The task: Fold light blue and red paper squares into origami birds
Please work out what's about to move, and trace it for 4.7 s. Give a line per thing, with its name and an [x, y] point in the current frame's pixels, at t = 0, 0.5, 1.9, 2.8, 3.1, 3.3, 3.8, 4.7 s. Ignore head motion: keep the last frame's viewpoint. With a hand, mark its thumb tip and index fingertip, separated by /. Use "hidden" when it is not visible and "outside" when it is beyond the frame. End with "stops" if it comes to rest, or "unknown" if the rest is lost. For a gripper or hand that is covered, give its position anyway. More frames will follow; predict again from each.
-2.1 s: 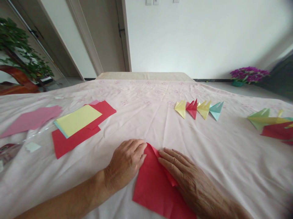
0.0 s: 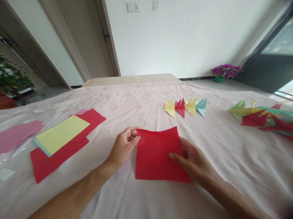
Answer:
red paper square: [159, 155] [159, 153] [154, 163] [158, 161] [158, 161] [159, 159] [162, 174] [152, 180]
left hand: [141, 137]/[141, 129] [141, 136]/[139, 139] [136, 147]/[145, 143] [124, 136]/[132, 128] [136, 151]/[146, 151] [140, 154]/[148, 153] [139, 158]/[147, 155] [136, 154]/[142, 145]
right hand: [171, 151]/[165, 137] [172, 152]/[170, 136] [166, 166]/[164, 164] [174, 162]/[161, 154] unknown

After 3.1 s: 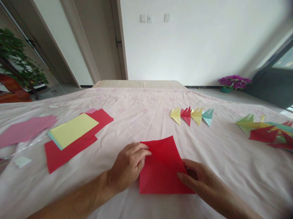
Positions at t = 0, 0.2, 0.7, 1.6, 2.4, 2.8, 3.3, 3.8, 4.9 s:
red paper square: [163, 166] [164, 164] [166, 179] [157, 184] [156, 185] [156, 185] [157, 185] [158, 187] [161, 189]
left hand: [143, 154]/[152, 155] [145, 157]/[154, 157] [145, 161]/[152, 159] [141, 156]/[147, 149] [143, 155]/[146, 151] [145, 150]/[144, 152] [145, 148]/[147, 150] [145, 153]/[149, 153] [146, 156]/[149, 151]

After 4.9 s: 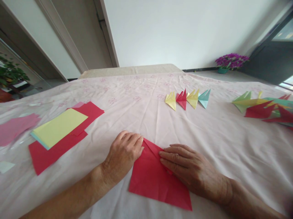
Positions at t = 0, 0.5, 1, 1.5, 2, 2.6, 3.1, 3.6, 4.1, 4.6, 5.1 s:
red paper square: [157, 176] [157, 176] [158, 179] [159, 182] [164, 184] [162, 178] [161, 183] [157, 177] [128, 178] [141, 157] [147, 155]
left hand: [141, 145]/[144, 140] [139, 145]/[144, 139] [139, 147]/[146, 141] [144, 155]/[154, 143] [159, 168]/[160, 148] [157, 168]/[149, 140] [155, 168]/[149, 141] [137, 163]/[131, 143] [128, 147]/[134, 140] [154, 143]/[150, 133] [151, 141]/[150, 142]
right hand: [170, 169]/[159, 163] [170, 171]/[160, 165] [172, 177]/[160, 167] [172, 183]/[159, 169] [171, 183]/[158, 170] [187, 203]/[168, 179] [167, 187]/[157, 157] [190, 212]/[178, 183] outside [163, 172]/[151, 159] [175, 170]/[165, 162]

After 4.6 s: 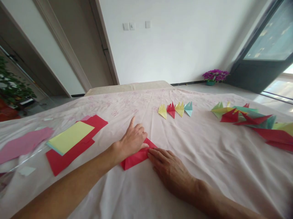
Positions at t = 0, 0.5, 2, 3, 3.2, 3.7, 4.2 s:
red paper square: [139, 156] [143, 153] [145, 153] [145, 154] [145, 155] [148, 154] [149, 153]
left hand: [148, 145]/[145, 137] [146, 143]/[145, 144] [143, 145]/[146, 148] [145, 147]/[153, 146] stops
right hand: [155, 165]/[146, 156] [164, 164]/[157, 158] [166, 163]/[162, 159] [165, 161]/[161, 157] [165, 160]/[161, 157] [165, 160]/[162, 158] [165, 160]/[161, 155]

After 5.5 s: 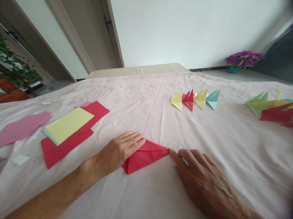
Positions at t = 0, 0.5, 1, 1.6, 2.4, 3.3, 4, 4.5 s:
red paper square: [144, 156] [144, 153] [147, 152] [148, 152] [151, 151] [141, 153] [138, 155] [148, 173]
left hand: [134, 147]/[146, 142] [136, 147]/[143, 146] [147, 153]/[142, 147] [141, 150]/[142, 157] [148, 158]/[156, 147] [154, 178]/[155, 149] [123, 145]/[126, 137] outside/[167, 202]
right hand: [184, 167]/[173, 157] [186, 167]/[172, 155] [185, 167]/[172, 155] [184, 166]/[173, 156] [182, 168]/[174, 161] [159, 183]/[157, 155] [161, 180]/[159, 153] [161, 163]/[164, 142]

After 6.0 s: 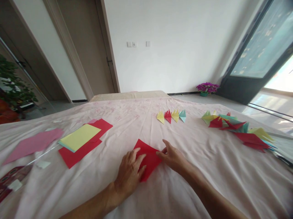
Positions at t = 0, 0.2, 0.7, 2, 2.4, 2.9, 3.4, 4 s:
red paper square: [147, 159] [147, 161] [153, 160] [144, 162] [143, 162] [143, 162] [143, 162] [148, 163]
left hand: [144, 164]/[146, 155] [150, 172]/[148, 156] [144, 160]/[148, 150] [136, 153]/[139, 144] [135, 151]/[138, 142] [134, 148]/[138, 142] [136, 149]/[140, 141] [137, 150]/[140, 142]
right hand: [160, 152]/[161, 140] [160, 153]/[158, 138] [159, 144]/[160, 135] [155, 152]/[144, 146] [154, 156]/[143, 152] [152, 156]/[143, 152] [152, 157]/[143, 153] [154, 150]/[148, 148]

